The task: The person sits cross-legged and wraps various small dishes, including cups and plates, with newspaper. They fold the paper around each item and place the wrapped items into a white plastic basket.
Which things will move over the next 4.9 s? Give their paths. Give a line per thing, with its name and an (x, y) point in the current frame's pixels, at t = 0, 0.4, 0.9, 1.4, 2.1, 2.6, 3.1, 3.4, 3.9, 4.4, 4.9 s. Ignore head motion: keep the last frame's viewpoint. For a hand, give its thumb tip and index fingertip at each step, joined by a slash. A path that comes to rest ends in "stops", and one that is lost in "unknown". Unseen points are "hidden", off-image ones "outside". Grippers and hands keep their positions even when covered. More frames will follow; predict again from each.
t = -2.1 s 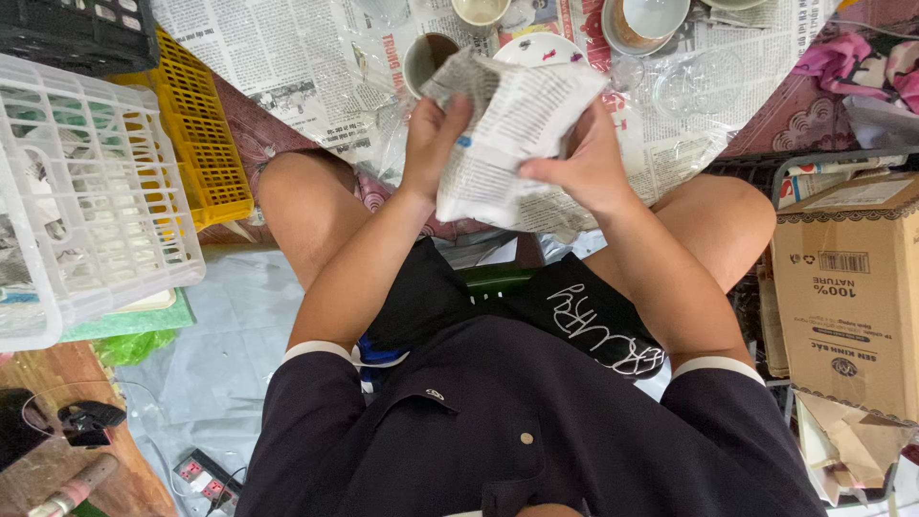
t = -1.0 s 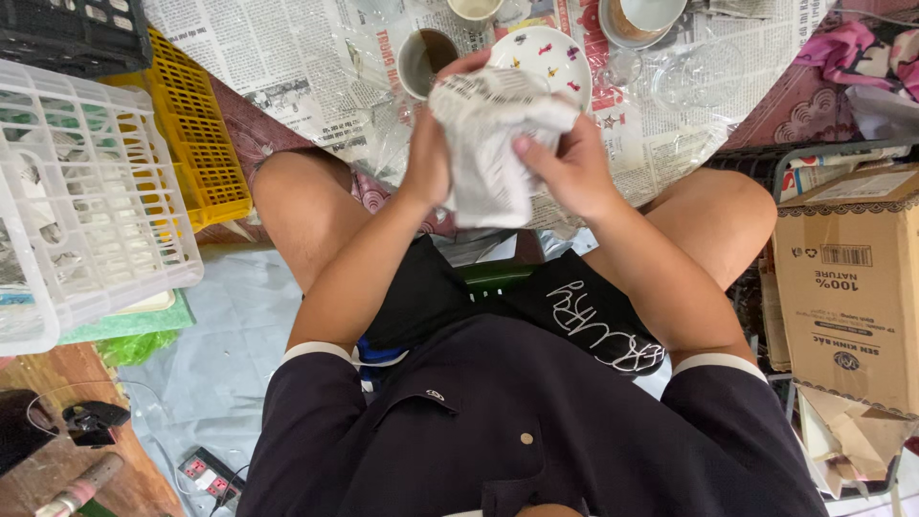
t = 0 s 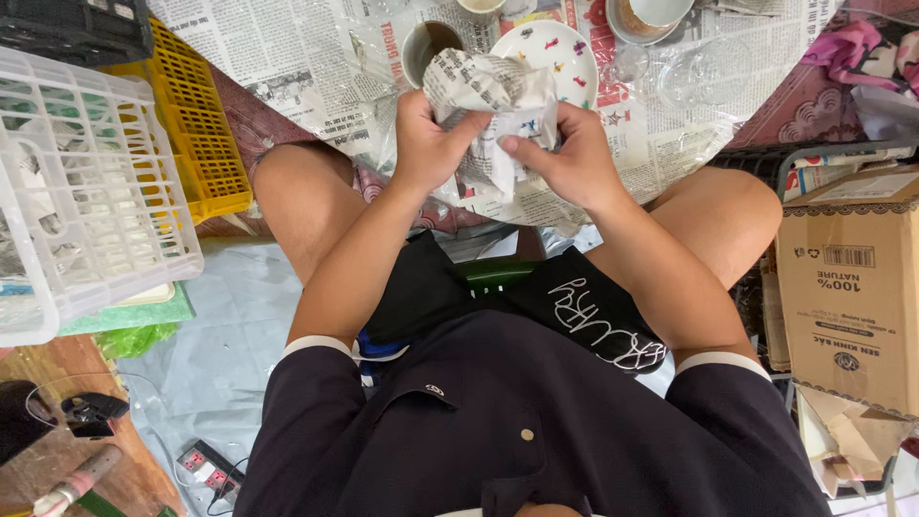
black-and-white newspaper sheet: (491, 118) (501, 140) (508, 141) (518, 138) (514, 132) (416, 209) (379, 254) (157, 276) outside stops
left hand: (488, 113)/(488, 101) (497, 145)/(499, 126) (507, 161)/(504, 161) (470, 173)/(492, 92) (487, 171)/(482, 128) (391, 237)/(377, 196) (339, 280)/(347, 255) (127, 317)/(85, 317) (32, 215)/outside (372, 1)/outside (450, 65)/(454, 38)
right hand: (507, 144)/(513, 124) (515, 149)/(521, 111) (517, 148)/(508, 116) (541, 140)/(566, 83) (536, 128)/(534, 128) (449, 200)/(429, 177) (419, 240)/(391, 222) (372, 261)/(327, 208) (340, 266)/(298, 236) outside outside

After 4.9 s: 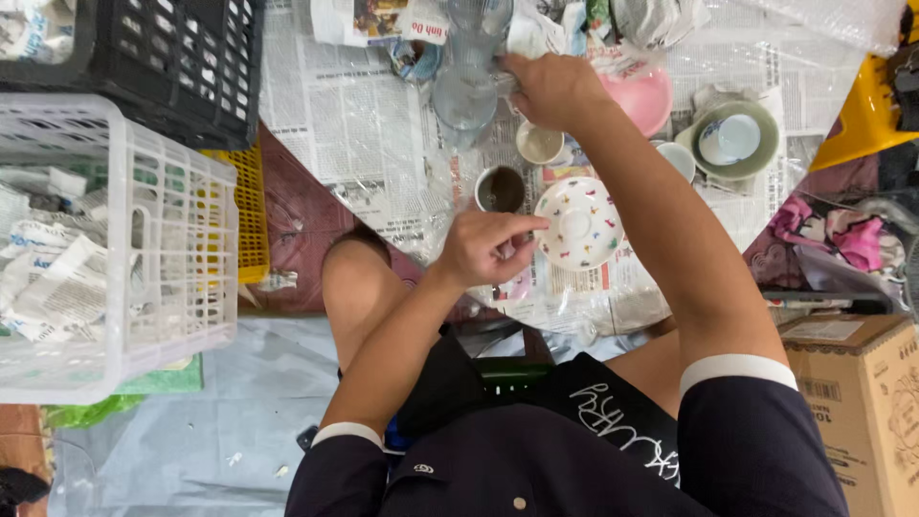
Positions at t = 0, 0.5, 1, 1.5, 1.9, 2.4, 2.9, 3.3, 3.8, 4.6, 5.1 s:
newspaper sheet with yellow and green print: (537, 37) (608, 125) (625, 236) (618, 254) (609, 260) (626, 238) (609, 229) (596, 228) (598, 279) (606, 271) (606, 263)
left hand: (529, 239)/(542, 226) (501, 223)/(509, 208) (581, 286)/(558, 187) (544, 221)/(541, 193) (538, 222)/(533, 212) (527, 199)/(526, 198) (529, 210)/(536, 194) (512, 204)/(519, 189) (493, 208)/(503, 210) (521, 206)/(509, 165) (527, 206)/(518, 177)
right hand: (518, 94)/(508, 58) (644, 152)/(646, 130) (578, 247)/(615, 239) (656, 231)/(645, 220) (651, 229)/(649, 213) (671, 221)/(662, 207) (653, 218)/(652, 206) (642, 224)/(641, 202) (653, 237)/(639, 240) (602, 246)/(619, 225) (615, 233)/(639, 196)

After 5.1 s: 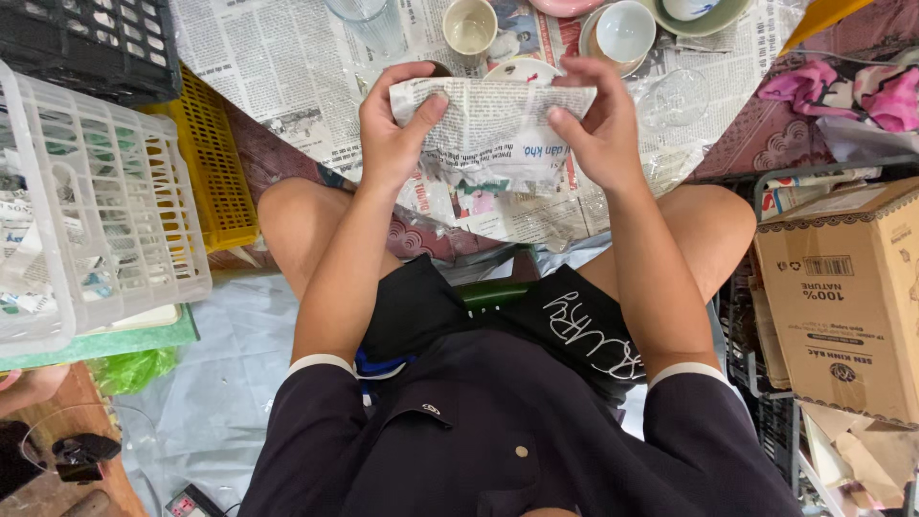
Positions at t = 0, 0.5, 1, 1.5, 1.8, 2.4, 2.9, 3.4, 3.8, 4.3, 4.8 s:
newspaper sheet with yellow and green print: (491, 129) (487, 118) (487, 144) (490, 169) (492, 171) (520, 159) (501, 170) (530, 166) (526, 159) (553, 177) (557, 164)
left hand: (445, 101)/(430, 71) (412, 81)/(415, 72) (441, 127)/(429, 93) (482, 169)/(475, 150) (479, 152)/(473, 141) (445, 140)/(440, 130) (496, 171)/(492, 155) (485, 160)/(474, 158) (465, 149)/(450, 153) (528, 185)/(525, 174) (522, 162)/(522, 153)
right hand: (550, 114)/(567, 64) (541, 116)/(547, 99) (527, 151)/(529, 111) (517, 150)/(513, 145) (534, 130)/(521, 124) (602, 101)/(590, 97) (522, 149)/(511, 142) (582, 106)/(571, 99) (595, 99)/(586, 93) (572, 155)/(576, 135) (621, 139)/(631, 122)

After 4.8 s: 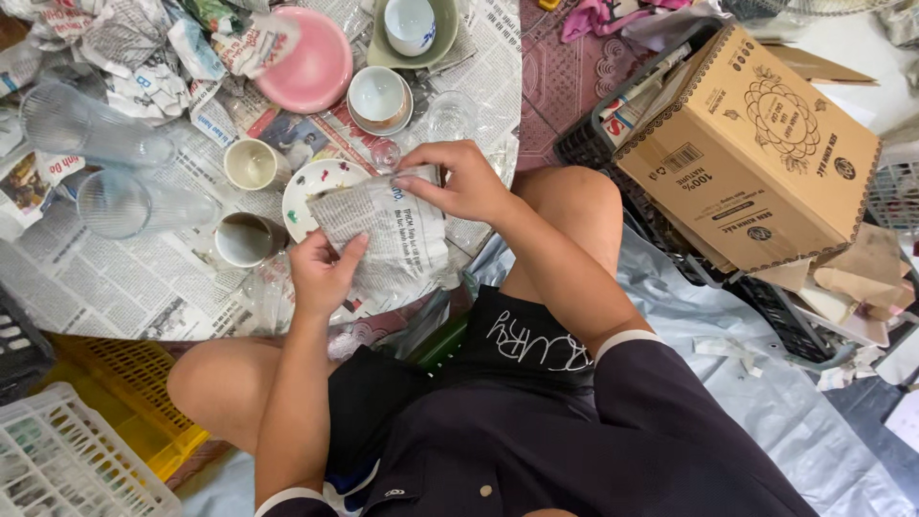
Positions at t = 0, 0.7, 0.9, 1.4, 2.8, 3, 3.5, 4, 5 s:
newspaper sheet with yellow and green print: (379, 227) (355, 223) (349, 204) (371, 213) (335, 296) (338, 280) (357, 251) (364, 269) (327, 228)
left hand: (359, 238)/(357, 230) (334, 232)/(324, 223) (328, 234)/(320, 222) (326, 232)/(316, 215) (333, 282)/(323, 280) (326, 275)/(317, 275) (316, 265)/(314, 264) (321, 275)/(322, 264) (311, 253)/(308, 238)
right hand: (401, 185)/(399, 168) (405, 207)/(382, 190) (409, 198)/(380, 180) (393, 210)/(377, 179) (351, 265)/(309, 253) (347, 254)/(338, 238) (358, 198)/(360, 192) (363, 219)/(359, 218) (349, 215)/(343, 209)

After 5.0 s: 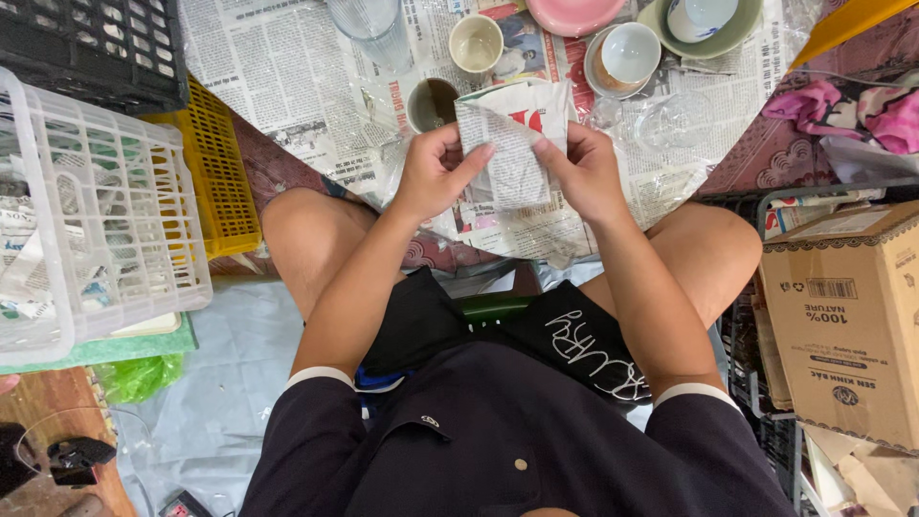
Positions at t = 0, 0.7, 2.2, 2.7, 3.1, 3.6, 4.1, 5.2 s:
newspaper sheet with yellow and green print: (513, 141) (518, 167) (526, 184) (500, 145) (510, 156) (505, 165) (481, 175) outside
left hand: (488, 154)/(492, 138) (466, 157)/(484, 150) (507, 179)/(505, 174) (486, 144)/(482, 130) (490, 157)/(497, 142) (475, 157)/(491, 161) (472, 163)/(477, 148) (46, 381)/outside
right hand: (537, 143)/(532, 134) (548, 157)/(549, 144) (549, 153)/(558, 157) (517, 165)/(525, 148) (530, 153)/(531, 138) (523, 163)/(520, 157) (501, 170)/(493, 152) (356, 344)/(323, 285)

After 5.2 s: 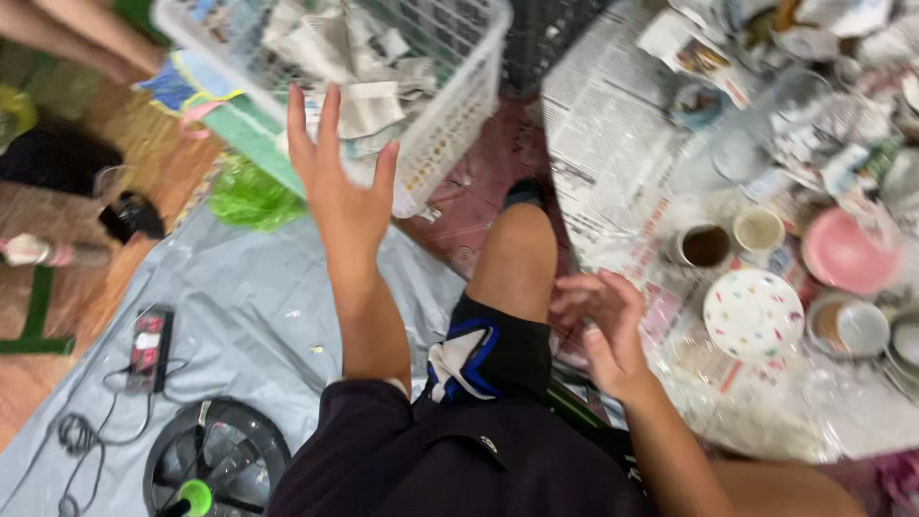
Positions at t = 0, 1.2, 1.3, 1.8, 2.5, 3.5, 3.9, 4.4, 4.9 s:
crumpled newspaper piece with blue print: (695, 105) (703, 62) (698, 66) (632, 115) (767, 304) (734, 317) (766, 302) (781, 302) (771, 320)
left hand: (385, 151)/(336, 97) (667, 111)/(698, 96) (665, 112)/(689, 102) (616, 154)/(624, 141) (740, 318)/(764, 281) (702, 292)/(707, 302) (755, 298)/(796, 269) (734, 335)/(779, 279) (728, 357)/(776, 303)
right hand: (588, 331)/(605, 273) (691, 320)/(672, 282) (689, 316)/(667, 279) (633, 322)/(638, 280) (744, 322)/(763, 301) (778, 339)/(755, 305) (710, 340)/(735, 331) (763, 327)/(846, 303) (748, 320)/(800, 311)

